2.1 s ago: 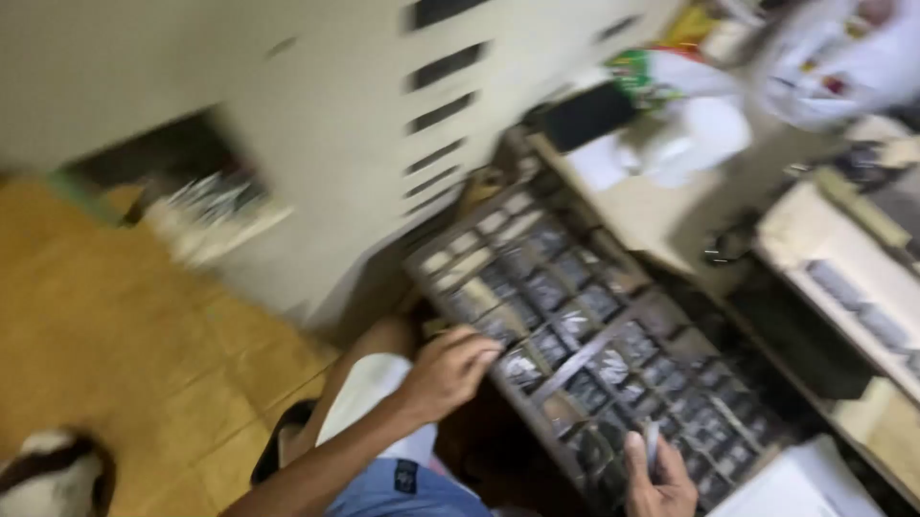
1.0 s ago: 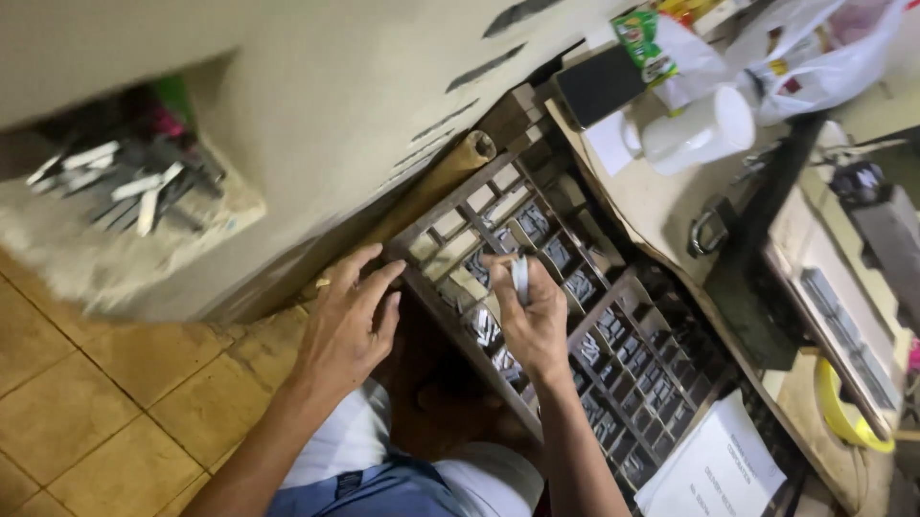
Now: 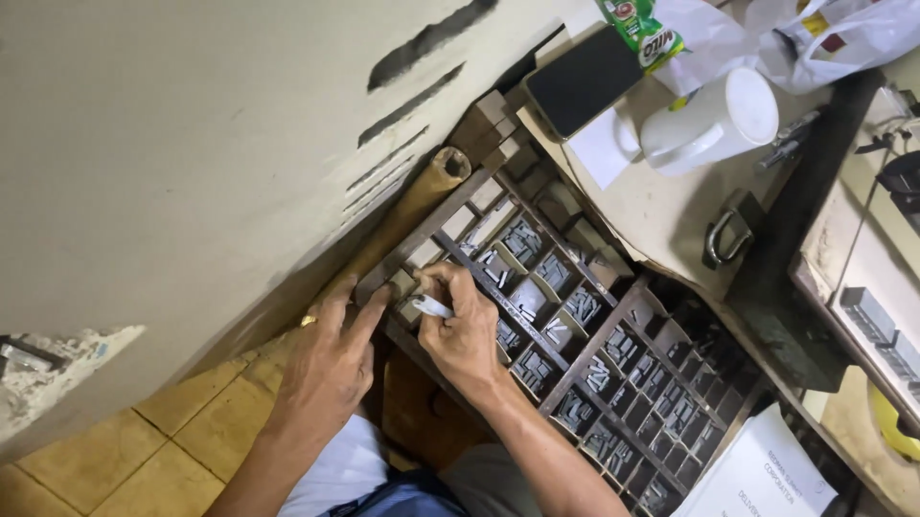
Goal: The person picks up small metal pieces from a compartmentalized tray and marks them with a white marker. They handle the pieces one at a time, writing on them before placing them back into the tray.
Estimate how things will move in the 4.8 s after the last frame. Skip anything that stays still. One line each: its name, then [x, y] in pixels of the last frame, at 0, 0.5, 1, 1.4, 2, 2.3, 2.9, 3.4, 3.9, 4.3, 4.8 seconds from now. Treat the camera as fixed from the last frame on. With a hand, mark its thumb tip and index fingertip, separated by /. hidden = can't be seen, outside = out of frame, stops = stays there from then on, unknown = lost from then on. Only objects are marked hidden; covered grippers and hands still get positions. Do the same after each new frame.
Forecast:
white marker-like tool: [430, 306] [452, 311] [431, 305] [450, 305] [459, 288] [484, 274] [517, 274] [667, 432] [726, 501] [638, 372] [726, 336]
small tan cardboard piece: [402, 283] [402, 283] [402, 283] [402, 283] [402, 283] [403, 282] [392, 283] [459, 378] [485, 414] [507, 423] [487, 409]
left hand: [349, 339]/[382, 292] [352, 334]/[373, 282] [360, 337]/[384, 295] [376, 309]/[384, 290] [382, 304]/[387, 286] [391, 294]/[407, 274] [390, 281]/[377, 284] [470, 351]/[468, 342] [485, 416]/[487, 400] [507, 428]/[509, 400] [480, 415]/[482, 392]
right hand: [437, 294]/[429, 279] [451, 296]/[438, 271] [440, 298]/[430, 279] [452, 300]/[446, 281] [445, 277]/[445, 266] [452, 267]/[451, 268] [500, 252]/[494, 252] [653, 431]/[650, 421] [710, 477]/[698, 469] [666, 358]/[666, 346] [707, 315]/[658, 291]

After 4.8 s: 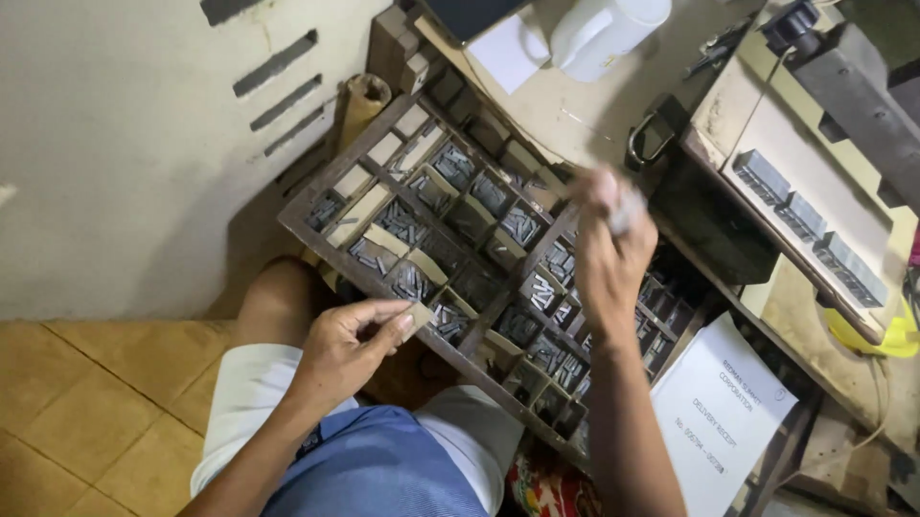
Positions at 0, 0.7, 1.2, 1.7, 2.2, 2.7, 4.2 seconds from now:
white marker-like tool: [624, 214] [487, 356] [471, 340] [471, 337] [537, 335] [470, 380] [594, 201]
small tan cardboard piece: [417, 317] [410, 320] [406, 323] [407, 323] [410, 331] [426, 384] hidden
left hand: [410, 322]/[413, 303] [397, 327]/[401, 307] [395, 325]/[410, 303] [393, 324]/[409, 300] [395, 335]/[399, 303] [397, 388]/[402, 370] [347, 342]/[349, 346]
right hand: [599, 190]/[565, 183] [437, 341]/[440, 329] [430, 323]/[424, 319] [425, 321]/[418, 316] [498, 317]/[475, 328] [448, 383]/[443, 392] [569, 194]/[535, 210]

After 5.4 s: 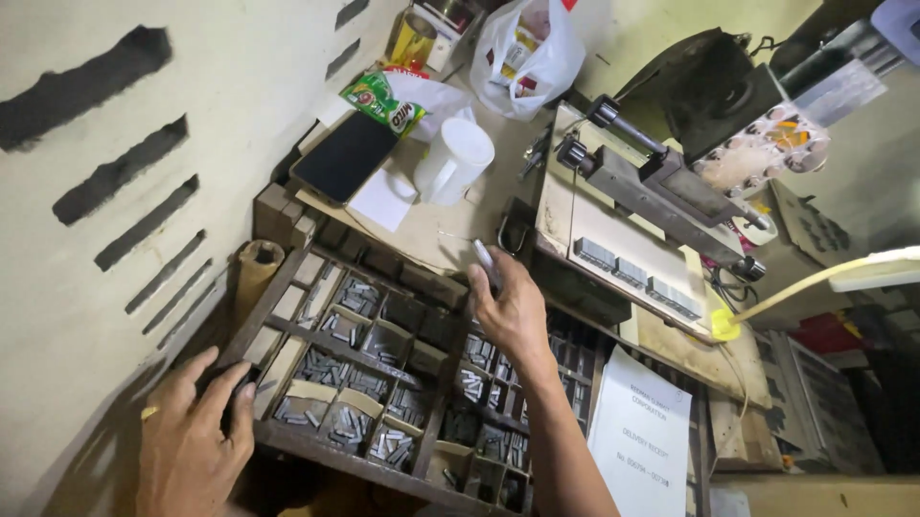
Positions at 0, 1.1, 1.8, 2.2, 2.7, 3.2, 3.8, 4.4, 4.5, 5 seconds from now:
white marker-like tool: [486, 261] [380, 338] [352, 421] [364, 355] [343, 340] [290, 348] [292, 350] [306, 330] [313, 328] [337, 287]
left hand: [246, 391]/[247, 367] [330, 376]/[322, 329] [279, 408]/[283, 395] [238, 405]/[235, 398] [256, 372]/[249, 353] [261, 367]/[251, 356] [251, 364]/[254, 328] [255, 356]/[255, 329] [257, 352]/[263, 330] [266, 345]/[273, 331]
right hand: [473, 270]/[490, 249] [362, 365]/[346, 359] [373, 372]/[341, 373] [333, 364]/[327, 371] [313, 341]/[320, 339] [309, 351]/[293, 333] [303, 344]/[287, 334] [306, 337]/[293, 326] [311, 335]/[297, 326] [332, 299]/[323, 292]

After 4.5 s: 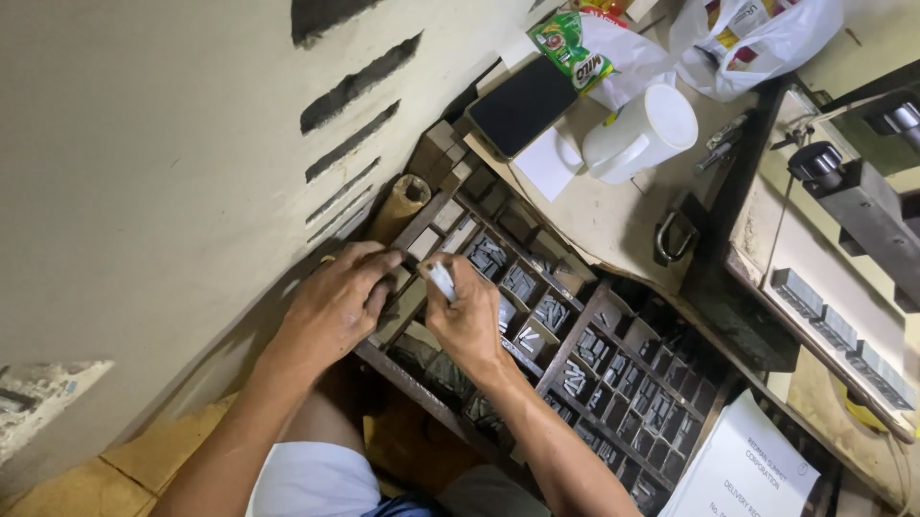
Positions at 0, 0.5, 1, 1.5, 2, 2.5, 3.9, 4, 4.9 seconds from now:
white marker-like tool: [441, 280] [471, 243] [475, 240] [492, 241] [430, 272] [481, 257] [484, 222] [480, 223] [508, 218]
small stack of tan cardboard pieces: hidden [393, 282] [413, 256] [427, 246] [421, 243] [432, 243] [441, 217] [442, 217] [449, 220]
left hand: [388, 289]/[397, 268] [399, 285]/[406, 272] [409, 266]/[417, 254] [423, 255]/[426, 238] [411, 260]/[415, 256] [421, 254]/[433, 230] [440, 230]/[437, 216] [434, 230]/[431, 215] [446, 227]/[450, 214]
right hand: [437, 286]/[428, 274] [463, 254]/[457, 246] [462, 244]/[455, 239] [467, 236]/[459, 233] [448, 267]/[436, 251] [466, 253]/[456, 245] [478, 218]/[474, 208] [477, 220]/[474, 209] [484, 207]/[475, 209]

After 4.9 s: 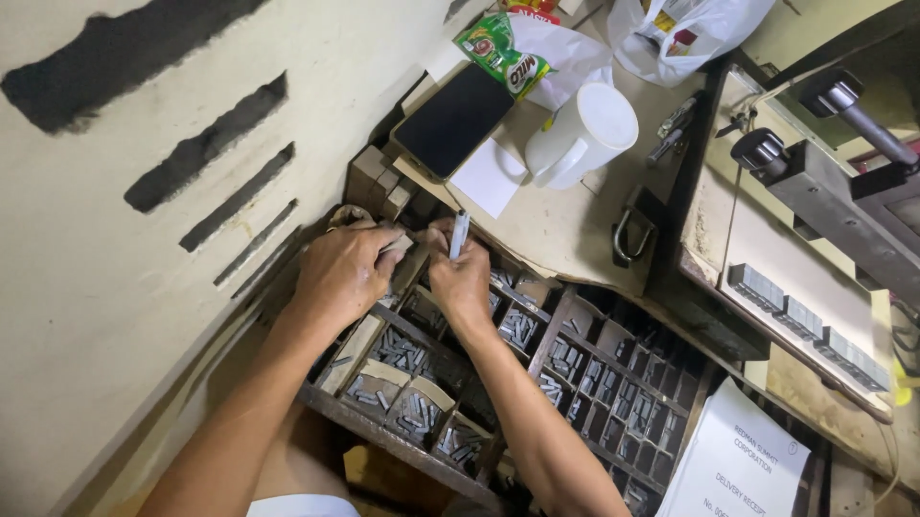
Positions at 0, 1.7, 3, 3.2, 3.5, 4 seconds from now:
white marker-like tool: [459, 236] hidden hidden hidden [545, 416] [414, 269]
wooden compartment tray of metal type: [540, 385] [510, 368] [537, 432] [543, 415] [536, 394] [536, 394]
small stack of tan cardboard pieces: [398, 244] hidden [250, 354] [247, 350] [250, 359] [256, 366]
left hand: [395, 253]/[398, 237] [252, 282]/[244, 288] [250, 369]/[236, 368] [251, 366]/[241, 368] [251, 373]/[250, 367] [260, 380]/[263, 365]
right hand: [431, 227]/[423, 230] outside unknown

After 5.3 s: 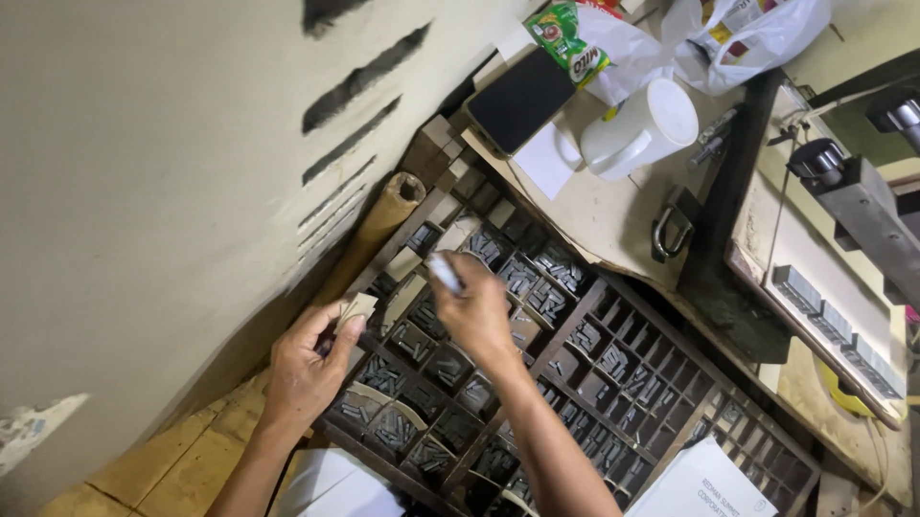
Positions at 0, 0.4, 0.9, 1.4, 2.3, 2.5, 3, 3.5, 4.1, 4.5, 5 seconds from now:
white marker-like tool: [446, 273] [406, 345] [421, 395] [512, 299] [464, 243] [446, 248] [486, 238] [501, 232] [502, 223] [492, 226] [494, 230]
small stack of tan cardboard pieces: [356, 310] [352, 336] [361, 357] [330, 361] [306, 351] [317, 356] [365, 330] [407, 306] [405, 327] [388, 347] hidden
small tan cardboard square: hidden [393, 304] [409, 335] hidden hidden hidden hidden hidden hidden hidden hidden
left hand: [357, 327]/[360, 312] [356, 343]/[366, 314] [359, 338]/[373, 340] [325, 348]/[340, 329] [323, 352]/[317, 341] [348, 342]/[348, 333] [412, 299]/[405, 272] [437, 300]/[420, 251] [432, 316]/[414, 272] [413, 332]/[404, 302] [444, 225]/[459, 212]
right hand: [438, 276]/[432, 262] [421, 320]/[411, 306] [430, 358]/[419, 344] [496, 299]/[474, 294] [474, 224]/[469, 213] [470, 223]/[457, 212] [487, 221]/[481, 211] [485, 229]/[484, 210] [490, 230]/[481, 207] [488, 222]/[480, 206] [481, 226]/[474, 214]

